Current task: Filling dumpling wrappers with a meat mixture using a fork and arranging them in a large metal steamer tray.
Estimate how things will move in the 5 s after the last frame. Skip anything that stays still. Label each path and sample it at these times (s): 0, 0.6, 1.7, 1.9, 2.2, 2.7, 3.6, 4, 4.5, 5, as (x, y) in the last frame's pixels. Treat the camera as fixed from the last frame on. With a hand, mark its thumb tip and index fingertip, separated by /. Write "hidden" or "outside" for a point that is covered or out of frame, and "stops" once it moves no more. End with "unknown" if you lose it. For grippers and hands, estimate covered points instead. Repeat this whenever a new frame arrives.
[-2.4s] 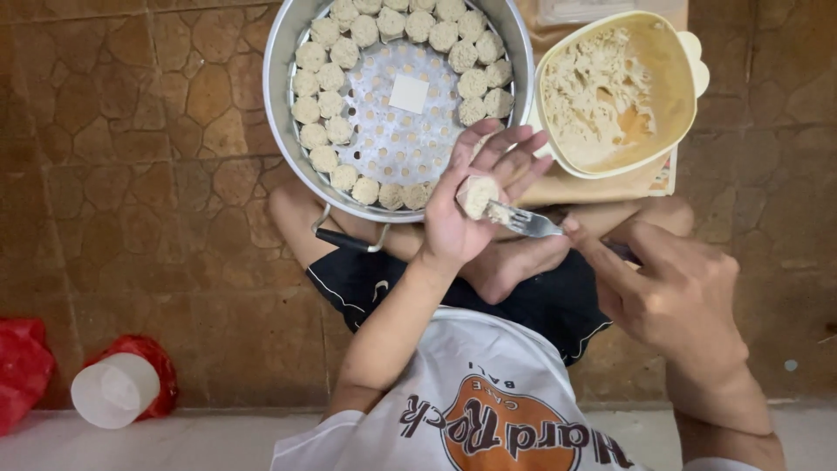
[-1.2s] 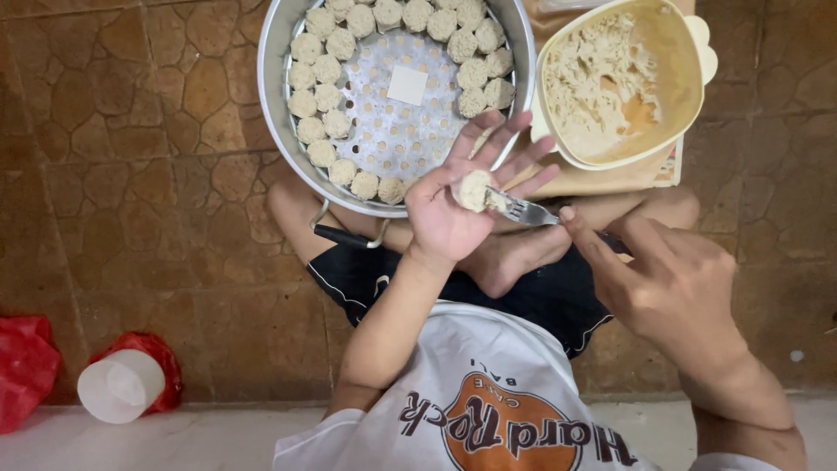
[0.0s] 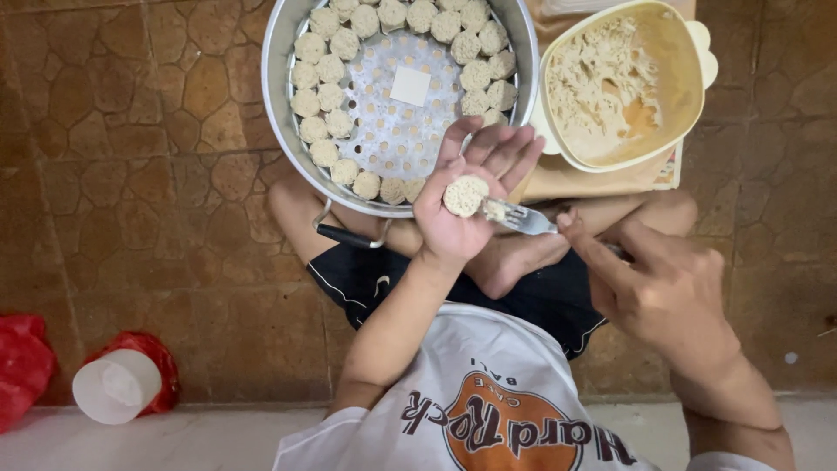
metal fork: (556, 228) (558, 230) (543, 219) (553, 222) (555, 220) (560, 215) (534, 227) (554, 213) (551, 226) (543, 227)
left hand: (465, 168)/(478, 120) (455, 145)/(467, 124) (462, 150)/(472, 131) (460, 146)/(482, 126) (470, 146)/(483, 116) (468, 165)/(491, 113) (460, 148)/(464, 125) (461, 172)/(472, 112) (463, 150)/(461, 124) (457, 152)/(458, 122)
right hand: (608, 250)/(568, 214) (606, 250)/(567, 213) (594, 240)/(552, 208) (604, 237)/(563, 205) (605, 235)/(564, 202) (603, 230)/(569, 201) (577, 242)/(543, 208) (598, 226)/(564, 198) (593, 246)/(560, 213) (582, 240)/(555, 211)

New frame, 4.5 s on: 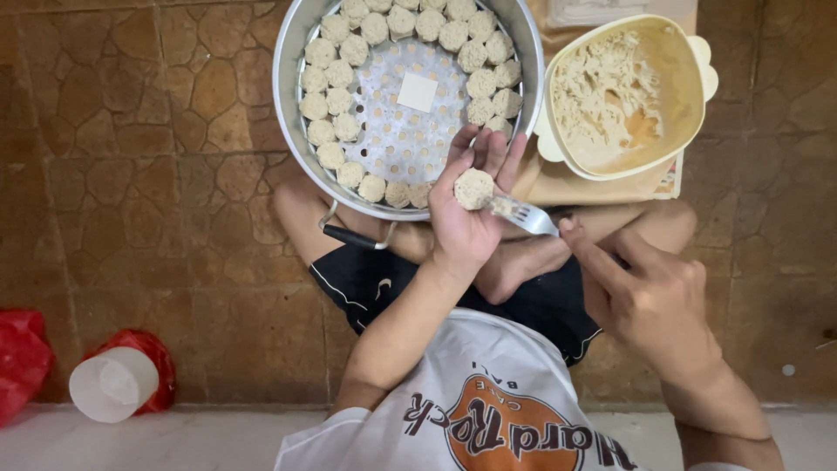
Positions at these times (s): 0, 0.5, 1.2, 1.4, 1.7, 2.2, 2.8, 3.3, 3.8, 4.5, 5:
metal fork: (557, 232) (549, 233) (543, 236) (553, 230) (553, 230) (547, 232) (578, 227) (542, 237) (646, 149) (657, 144) (657, 144)
round filled dumpling: (473, 190) (471, 189) (470, 189) (471, 191) (475, 195) (475, 192) (474, 190) (471, 191) (457, 191) (466, 194) (446, 174)
left hand: (472, 154)/(471, 129) (467, 156)/(468, 127) (464, 154)/(464, 132) (467, 157)/(468, 129) (472, 160)/(470, 133) (476, 161)/(474, 134) (465, 154)/(477, 125) (462, 157)/(471, 133) (434, 146)/(468, 115) (430, 152)/(471, 117) (394, 158)/(433, 119)
right hand: (598, 253)/(567, 219) (588, 247)/(562, 217) (586, 259)/(554, 223) (595, 247)/(562, 217) (592, 246)/(563, 215) (596, 257)/(559, 223) (620, 251)/(590, 218) (584, 259)/(551, 224) (670, 169)/(659, 143) (491, 225)/(489, 181) (444, 200)/(419, 159)

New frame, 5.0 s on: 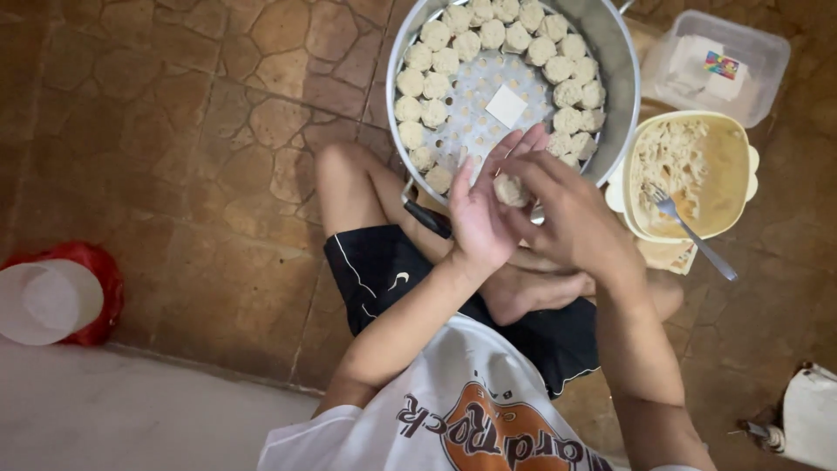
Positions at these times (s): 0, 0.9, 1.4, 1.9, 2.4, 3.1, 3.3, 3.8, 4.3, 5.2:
metal fork: (692, 234) (692, 234) (692, 234) (692, 234) (692, 234) (692, 234) (692, 234) (733, 217) (723, 206) (736, 182)
round filled dumpling: (511, 188) (449, 123) (446, 134) stops
square white dumpling wrapper: (506, 106) (506, 106) (506, 106) (512, 84) (516, 81) (558, 147) (574, 170) (636, 190) (652, 175) (669, 181)
left hand: (468, 159)/(518, 131) (549, 215)/(561, 231) (547, 216)/(560, 230) (544, 219)/(561, 226) (547, 215)/(560, 225) (511, 174)/(526, 139) (579, 175)/(581, 139) (625, 171)/(661, 164) (647, 161)/(665, 155) (657, 173)/(678, 165)
right hand: (513, 216)/(503, 169) (458, 137)/(439, 95) (466, 140)/(458, 89) (528, 99)/(520, 65) (531, 103)/(523, 81) (573, 160)/(576, 154) (576, 218)/(572, 208) (755, 245)/(772, 227) (757, 233)/(748, 227) (754, 190)/(762, 201)

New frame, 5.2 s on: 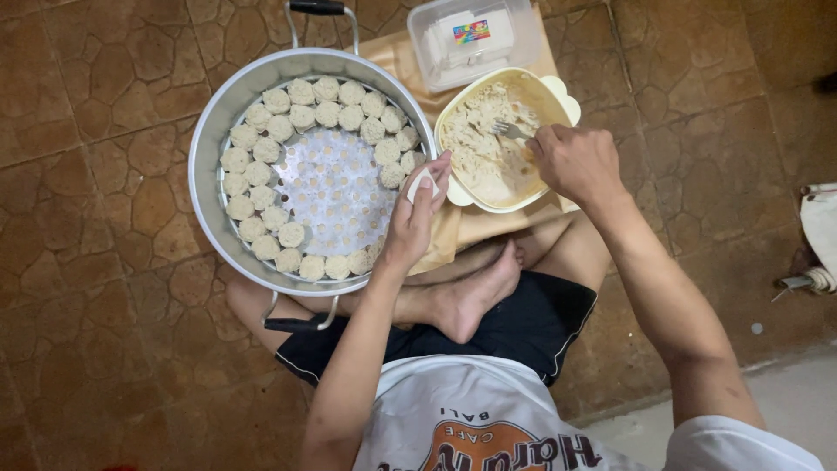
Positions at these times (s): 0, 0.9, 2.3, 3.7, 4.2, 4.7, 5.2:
metal fork: (534, 139) (529, 140) (503, 205) (490, 211) (492, 217) (494, 218) (502, 215)
square white dumpling wrapper: (422, 186) (422, 185) (436, 209) (422, 224) (423, 221) (417, 225) (422, 228)
left hand: (426, 180)/(447, 162) (425, 178)/(447, 160) (413, 188)/(453, 163) (407, 216)/(435, 177) (424, 232)/(452, 221) (404, 221)/(420, 256) (418, 234)/(432, 248)
right hand: (538, 141)/(552, 146) (535, 147)/(543, 144) (516, 202)/(505, 207) (503, 207)/(501, 207) (510, 211)/(502, 216) (530, 214)/(503, 219) (545, 218)/(509, 205)

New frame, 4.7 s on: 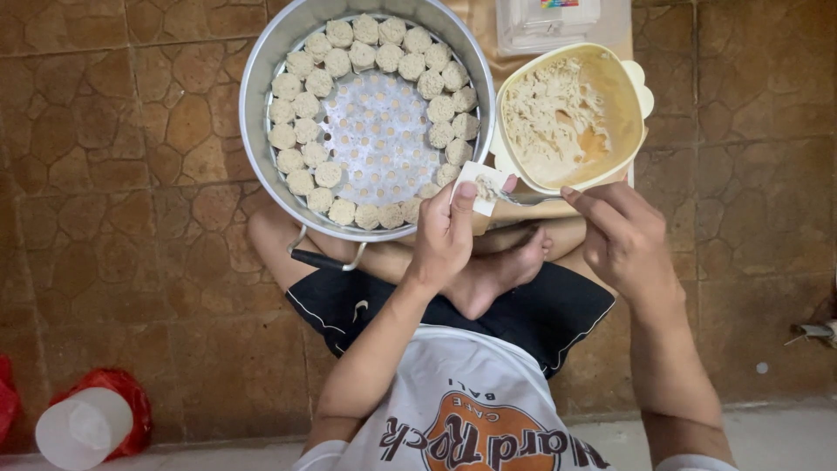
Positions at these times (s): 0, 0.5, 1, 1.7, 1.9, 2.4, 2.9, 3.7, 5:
metal fork: (547, 198) (557, 195) (556, 203) (558, 200) (560, 202) (557, 211) (573, 211) (570, 204) (557, 214)
square white dumpling wrapper: (480, 187) (479, 193) (476, 190) (473, 194) (473, 195) (482, 197) (490, 200) (491, 194) (489, 202)
left hand: (463, 182)/(470, 222) (470, 200)/(480, 217) (466, 197)/(483, 203) (467, 198)/(492, 178) (462, 202)/(485, 198) (476, 197)/(503, 183) (485, 205)/(495, 206) (487, 214)/(504, 203) (483, 201)/(502, 189)
right hand: (597, 198)/(565, 199) (612, 205)/(578, 185) (598, 213)/(568, 204) (595, 218)/(566, 201) (596, 208)/(578, 192) (605, 212)/(596, 199) (605, 206)/(601, 204) (611, 203)/(604, 203) (588, 219)/(584, 215)

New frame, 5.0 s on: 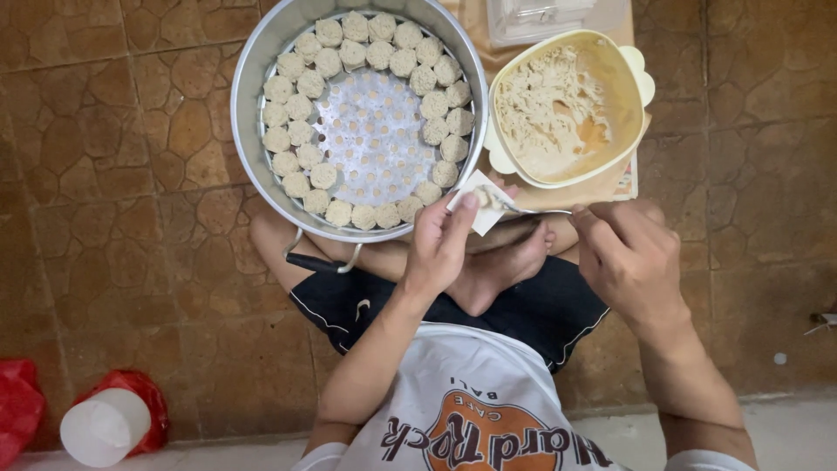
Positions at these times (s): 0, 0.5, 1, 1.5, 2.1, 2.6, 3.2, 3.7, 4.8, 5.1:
metal fork: (551, 212) (547, 212) (555, 206) (551, 215) (576, 213) (630, 153) (610, 140) (606, 139) (608, 132) (599, 129)
square white dumpling wrapper: (480, 201) (470, 198) (477, 198) (476, 191) (466, 193) (465, 162) (482, 154) stops
left hand: (474, 201)/(494, 188) (460, 194)/(489, 175) (467, 210)/(484, 211) (466, 200)/(477, 222) (452, 197)/(467, 221) (452, 167)/(457, 185) (471, 151)/(469, 185) (467, 150)/(472, 185) (470, 150)/(466, 190) (472, 152)/(467, 190)
right hand: (582, 216)/(578, 212) (596, 227)/(567, 206) (612, 211)/(580, 192) (591, 234)/(565, 214) (611, 227)/(603, 207) (640, 149)/(658, 158) (623, 146)/(633, 147) (620, 142)/(627, 140) (626, 135)/(628, 135) (623, 131)/(618, 139)

